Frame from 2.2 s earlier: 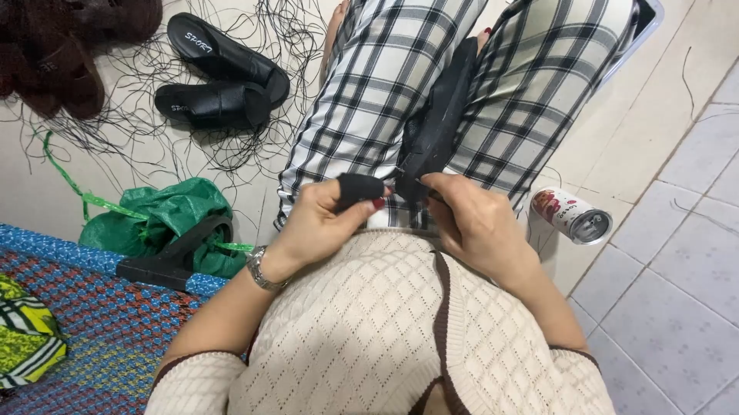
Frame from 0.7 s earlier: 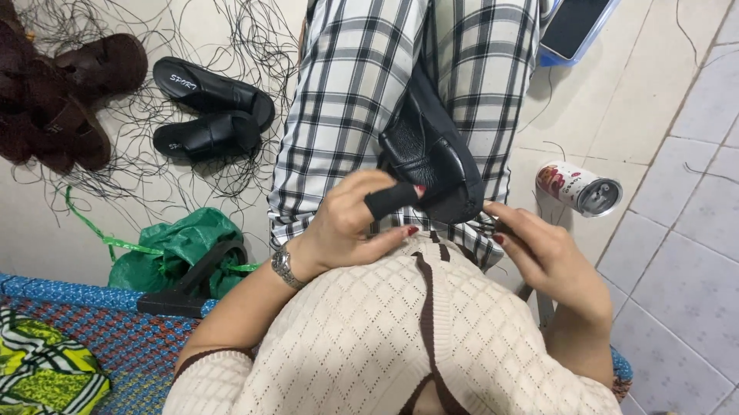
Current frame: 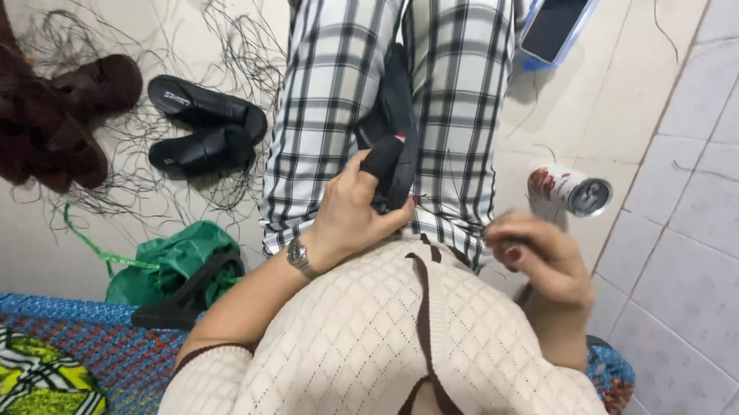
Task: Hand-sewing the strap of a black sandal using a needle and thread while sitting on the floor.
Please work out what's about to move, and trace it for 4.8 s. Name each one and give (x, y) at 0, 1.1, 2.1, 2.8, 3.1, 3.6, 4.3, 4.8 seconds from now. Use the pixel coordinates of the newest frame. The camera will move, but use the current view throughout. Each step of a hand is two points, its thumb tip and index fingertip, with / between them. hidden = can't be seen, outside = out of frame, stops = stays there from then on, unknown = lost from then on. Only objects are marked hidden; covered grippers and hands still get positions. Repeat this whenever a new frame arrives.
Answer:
wooden-handled sewing awl: (506, 240) (415, 201) (392, 195) (408, 197) (406, 197) (407, 199) (475, 208) (479, 221)
black sewing thread: hidden hidden (373, 181) (345, 192) (346, 193) (364, 191) (421, 208) (429, 211)
left hand: (410, 198)/(388, 171) (403, 207)/(362, 210) (393, 210)/(359, 213) (326, 222)/(332, 216) (336, 231)/(337, 218) (354, 205)/(356, 192) (392, 205)/(328, 142) (402, 205)/(347, 143)
right hand: (513, 252)/(494, 232) (436, 207)/(406, 185) (391, 200)/(379, 188) (403, 203)/(395, 192) (400, 204)/(392, 194) (401, 205)/(390, 190) (440, 225)/(448, 190) (447, 251)/(444, 206)

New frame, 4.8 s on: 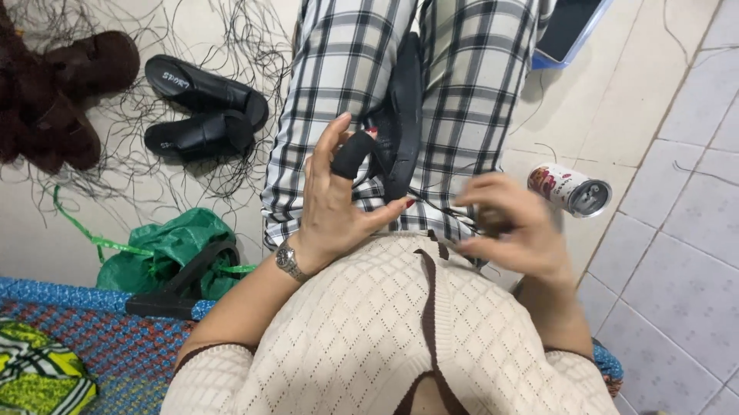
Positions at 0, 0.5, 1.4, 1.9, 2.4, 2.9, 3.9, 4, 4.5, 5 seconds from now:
black sandal: (400, 119) (398, 120) (402, 121) (400, 93) (396, 22) (407, 67) (419, 64) (420, 66) (428, 63) (433, 60)
wooden-handled sewing awl: (490, 219) (463, 211) (532, 166) (453, 190) (446, 165) (473, 188) (483, 172) (483, 174) (463, 166) (453, 163)
black sewing thread: (439, 207) (426, 200) hidden hidden hidden (415, 194) hidden hidden hidden hidden
left hand: (410, 200)/(360, 134) (403, 198)/(383, 140) (387, 175)/(383, 121) (420, 147)/(386, 107) (415, 124)/(405, 121) (391, 155)/(376, 143) (430, 162)/(401, 151) (434, 162)/(401, 156) (434, 155)/(398, 153) (434, 157)/(404, 150)
right hand: (455, 248)/(454, 203) (433, 211)/(433, 193) (500, 151)/(516, 110) (445, 173)/(449, 119) (437, 144)/(448, 107) (439, 180)/(443, 178) (482, 185)/(448, 150) (480, 197)/(452, 149) (477, 169)/(450, 151) (465, 172)/(445, 150)

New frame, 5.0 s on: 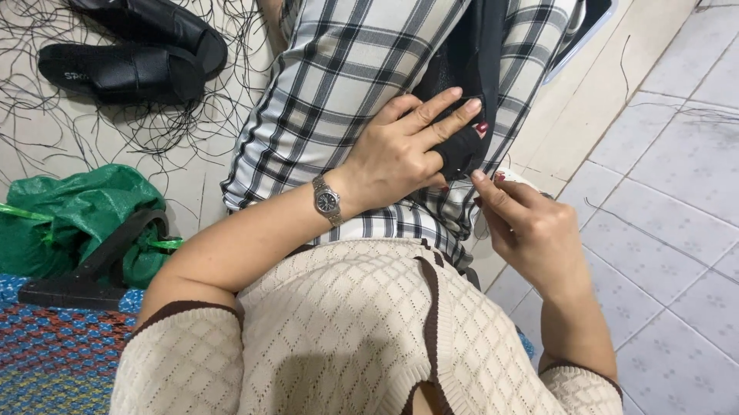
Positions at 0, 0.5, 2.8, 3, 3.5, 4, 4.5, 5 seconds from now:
wooden-handled sewing awl: (483, 194) (511, 253) stops
black sewing thread: hidden hidden hidden (440, 33) (444, 79) (463, 92) (440, 191) (456, 222)
left hand: (452, 176)/(424, 164) (362, 103)/(357, 55) outside (340, 48)/outside (358, 122)/(343, 24) (403, 115)/(344, 106) (433, 209)/(434, 135) (439, 233)/(443, 164)
right hand: (485, 200)/(474, 177) (551, 115)/(568, 85) unknown

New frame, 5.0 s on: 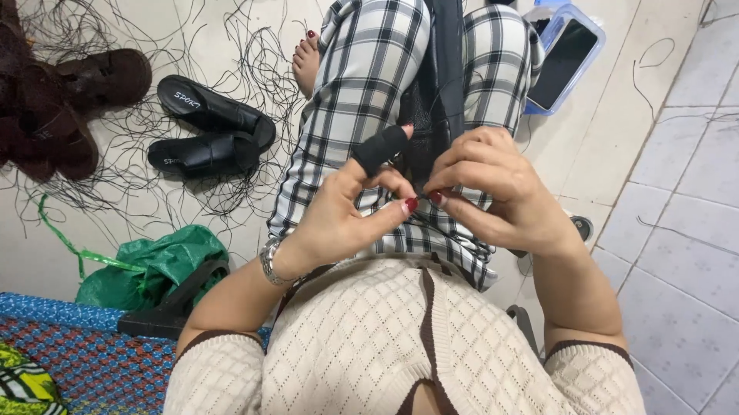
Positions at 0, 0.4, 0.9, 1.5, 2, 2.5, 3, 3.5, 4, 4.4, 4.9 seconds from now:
black sewing thread: (421, 195) (426, 186) (416, 169) (429, 156) (436, 217) (448, 215) (443, 215) (440, 210) stops
left hand: (411, 207)/(404, 151) (406, 195)/(404, 154) (376, 131)/(363, 135) (377, 174)/(384, 119) (423, 225)/(424, 150) (429, 224)/(432, 164) (431, 223)/(435, 188) (431, 218)/(430, 201) (430, 215)/(431, 201) (433, 215)/(434, 196) (431, 208)/(434, 195)
right hand: (437, 198)/(432, 190) (445, 179)/(442, 181) (455, 200)/(444, 173) (475, 160)/(471, 153) (442, 229)/(441, 200) (461, 211)/(454, 212) (455, 211)/(450, 216) (449, 207)/(443, 203) (451, 207)/(442, 207) (455, 202)/(442, 201) (458, 199)/(445, 198)

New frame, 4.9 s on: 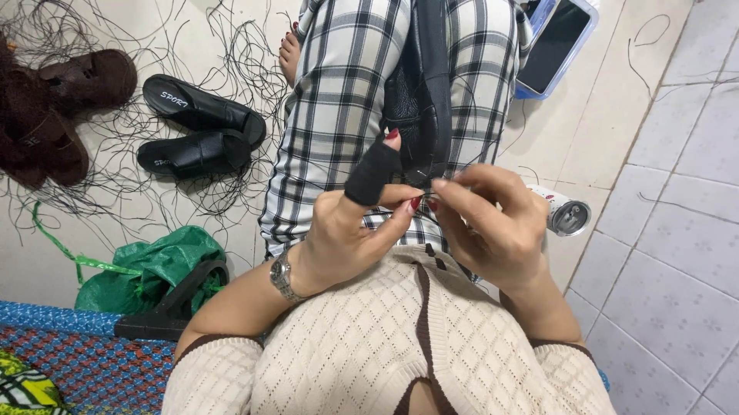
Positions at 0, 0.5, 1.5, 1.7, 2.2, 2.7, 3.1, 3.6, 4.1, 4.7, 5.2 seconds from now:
left hand: (415, 198)/(417, 185) (414, 211)/(407, 212) (420, 204)/(419, 196) (414, 193)/(415, 183) (411, 202)/(411, 199) (411, 203)/(411, 199) (416, 202)/(415, 197) (414, 195)/(413, 152) (404, 187)/(409, 176) (393, 188)/(393, 173) (408, 202)/(407, 204)
right hand: (443, 188)/(428, 187) (432, 198)/(429, 199) (431, 204)/(430, 206) (432, 205)/(430, 207) (429, 202)/(429, 205) (428, 201)/(430, 201) (428, 203)/(428, 204) stops

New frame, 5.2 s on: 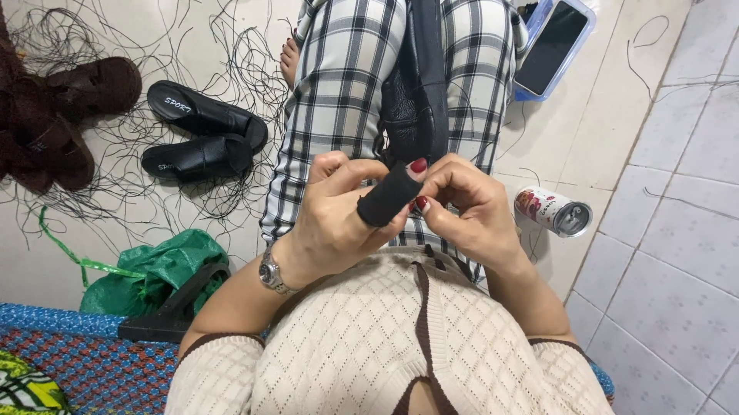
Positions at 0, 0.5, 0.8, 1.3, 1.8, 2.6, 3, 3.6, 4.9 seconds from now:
black sewing thread: (416, 198) (418, 201) (417, 199) (417, 201) (418, 196) (410, 182) (413, 182) (414, 181) (408, 191)
left hand: (406, 199)/(405, 201) (408, 198)/(411, 188) (406, 196)/(410, 176) (406, 200)/(410, 163) (405, 196)/(405, 181) (404, 182)/(403, 173) (404, 185)/(403, 176) (403, 187)/(400, 189) (396, 181)/(384, 123)
right hand: (421, 202)/(421, 201) (418, 201)/(418, 202) (421, 203)/(419, 202) (417, 206)/(416, 205) (421, 198)/(421, 198) (422, 186)/(418, 175) (423, 183)/(418, 171) (422, 184)/(418, 177) (415, 193)/(411, 192)

